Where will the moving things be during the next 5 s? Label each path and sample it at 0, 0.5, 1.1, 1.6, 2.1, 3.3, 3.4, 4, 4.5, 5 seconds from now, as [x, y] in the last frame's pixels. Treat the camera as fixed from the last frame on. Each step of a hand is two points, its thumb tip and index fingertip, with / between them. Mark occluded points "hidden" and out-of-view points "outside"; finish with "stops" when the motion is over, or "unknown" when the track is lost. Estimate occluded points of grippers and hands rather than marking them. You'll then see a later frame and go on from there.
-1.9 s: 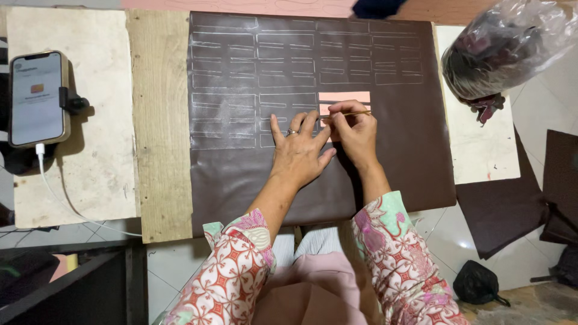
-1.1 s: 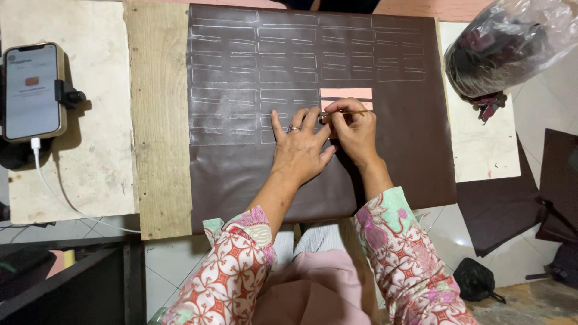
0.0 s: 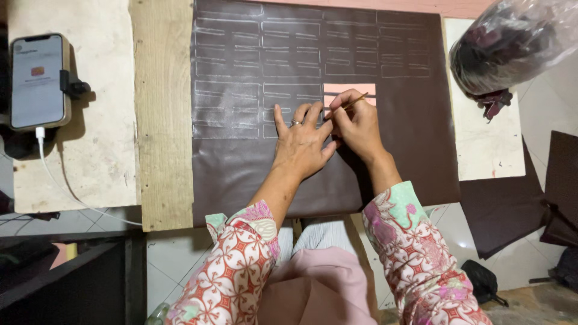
brown leather sheet with traced outlines: [322, 107] [322, 107] [322, 107] [322, 107] [322, 107] [351, 174] [352, 163] [331, 123] [328, 121] [322, 118]
pink slotted square template: [350, 104] [352, 109] [352, 111] [354, 110] [346, 107] [385, 198] [385, 198] [357, 153] [398, 156] [385, 160]
thin gold marking pen: [349, 104] [352, 86] [349, 94] [354, 90] [376, 81] hidden hidden [404, 152] hidden hidden
left hand: [340, 143]/[337, 118] [343, 143]/[338, 117] [344, 144]/[339, 119] [346, 143]/[343, 114] [351, 141]/[350, 107] [249, 275]/[195, 248] [237, 259]/[177, 231] [232, 196]/[198, 178] [218, 197]/[220, 185] [218, 180]/[217, 166]
right hand: [327, 89]/[326, 87] [329, 63]/[329, 59] [325, 69]/[322, 66] [331, 64]/[325, 62] [350, 39]/[348, 30] [430, 232]/[462, 212] [402, 215]/[441, 191] [375, 154]/[387, 140] [421, 155]/[453, 148] [393, 160]/[417, 160]

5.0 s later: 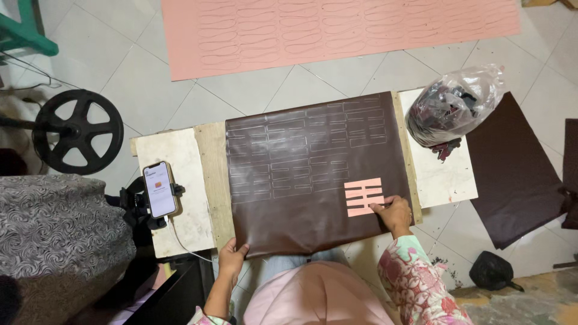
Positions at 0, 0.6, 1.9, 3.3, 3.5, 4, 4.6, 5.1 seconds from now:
brown leather sheet with traced outlines: [314, 176] [302, 180] [337, 180] outside outside outside outside outside
pink slotted square template: [364, 197] [358, 195] [462, 288] hidden hidden hidden outside outside
thin gold marking pen: hidden [389, 188] hidden hidden hidden hidden outside outside
left hand: [252, 236]/[250, 225] [245, 247]/[246, 244] [306, 249]/[296, 202] outside outside outside outside outside
right hand: [365, 201]/[384, 197] [353, 191]/[380, 179] [490, 295]/[482, 285] [569, 319]/[564, 317] outside outside outside outside

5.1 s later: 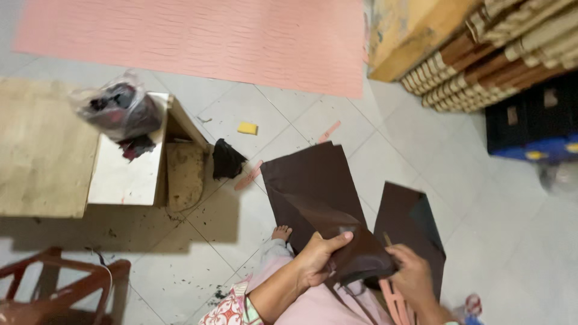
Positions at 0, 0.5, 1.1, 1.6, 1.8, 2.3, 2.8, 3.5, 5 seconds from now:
brown leather sheet with traced outlines: [343, 242] [375, 250] [378, 233] [361, 166] [331, 190] [314, 203] [307, 209] [308, 197] [304, 176]
pink slotted square template: [396, 302] [426, 282] [458, 261] [446, 189] [425, 222] [372, 257] [359, 235] [341, 205] [312, 159]
thin gold marking pen: [388, 241] [420, 231] [456, 220] [470, 161] [421, 193] [363, 231] hidden hidden [285, 146]
left hand: [350, 234]/[355, 232] [441, 304]/[437, 281] [327, 245]/[323, 244] [308, 181]/[306, 169] [305, 221]/[302, 210] [300, 254]/[294, 252] [274, 226]/[267, 229] [280, 180]/[273, 182] [271, 167]/[258, 162]
right hand: [383, 266]/[387, 249] [417, 288]/[407, 275] [457, 230]/[451, 220] [456, 152]/[453, 145] [433, 194]/[421, 184] [365, 240]/[359, 233] [348, 220]/[351, 216] [336, 185]/[342, 185] [271, 159]/[268, 149]

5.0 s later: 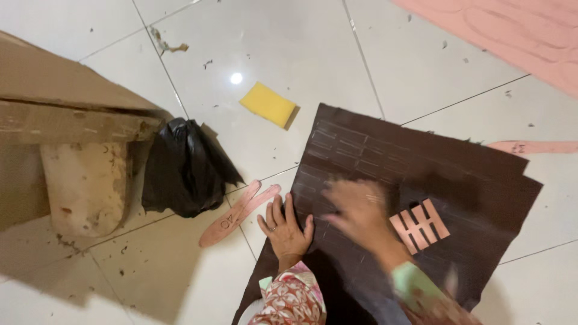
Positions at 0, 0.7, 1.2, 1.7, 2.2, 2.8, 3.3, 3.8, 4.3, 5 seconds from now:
pink slotted square template: [419, 226] [419, 226] [419, 226] [419, 226] [419, 226] [414, 225] [435, 322] outside outside outside
thin gold marking pen: [370, 196] [477, 159] [543, 137] hidden hidden hidden outside outside outside outside
pink strap pattern marked 40: [234, 217] [275, 202] [503, 143] [519, 141] hidden hidden hidden hidden hidden hidden
left hand: [313, 209]/[288, 186] [311, 211]/[289, 189] [313, 209]/[290, 188] [315, 208]/[290, 186] [309, 215]/[288, 194] [307, 213]/[286, 192] [306, 263]/[281, 214] [242, 302]/[200, 247] [241, 299]/[199, 244] outside/[368, 291]
right hand: [319, 215]/[321, 185] [245, 214]/[240, 210] [529, 161]/[532, 130] [515, 169]/[537, 160] outside [395, 244]/[440, 220] [426, 322]/[443, 321] outside outside outside

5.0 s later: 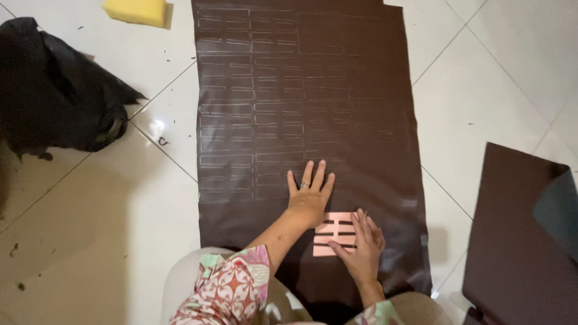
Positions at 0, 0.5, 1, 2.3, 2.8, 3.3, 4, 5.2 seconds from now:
pink slotted square template: [335, 234] [336, 235] [335, 236] [332, 175] [332, 170] stops
thin gold marking pen: [365, 217] [367, 220] [367, 221] [388, 181] [379, 181] [376, 178] [382, 186] [383, 186]
left hand: [328, 220]/[332, 174] [326, 214]/[330, 170] [336, 220]/[343, 185] [329, 210]/[342, 167] [325, 197]/[335, 165] [327, 193]/[337, 164] [332, 195]/[340, 169] [332, 190]/[337, 169]
right hand: [330, 242]/[355, 214] [334, 242]/[357, 218] [335, 242]/[357, 219] [377, 185]/[398, 165] [373, 179]/[393, 167] [374, 176]/[380, 166] stops

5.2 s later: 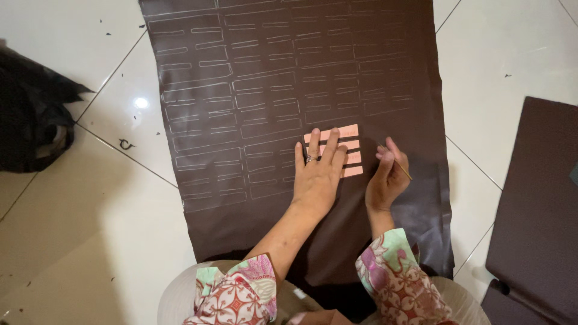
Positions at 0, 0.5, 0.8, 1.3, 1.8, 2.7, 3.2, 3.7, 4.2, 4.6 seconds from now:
thin gold marking pen: [397, 163] [397, 161] [392, 158] [397, 138] [387, 138] [387, 137] [387, 137] [384, 137] stops
left hand: [337, 171]/[341, 147] [341, 170]/[344, 143] [338, 171]/[344, 141] [339, 180]/[346, 141] [342, 183]/[356, 147] [340, 182]/[355, 143] stops
right hand: [391, 152]/[388, 140] [390, 151]/[387, 139] [384, 149]/[384, 141] [389, 125]/[393, 116] [377, 127]/[381, 118] [379, 125]/[381, 119] [378, 125]/[380, 119] [373, 125]/[373, 118] stops

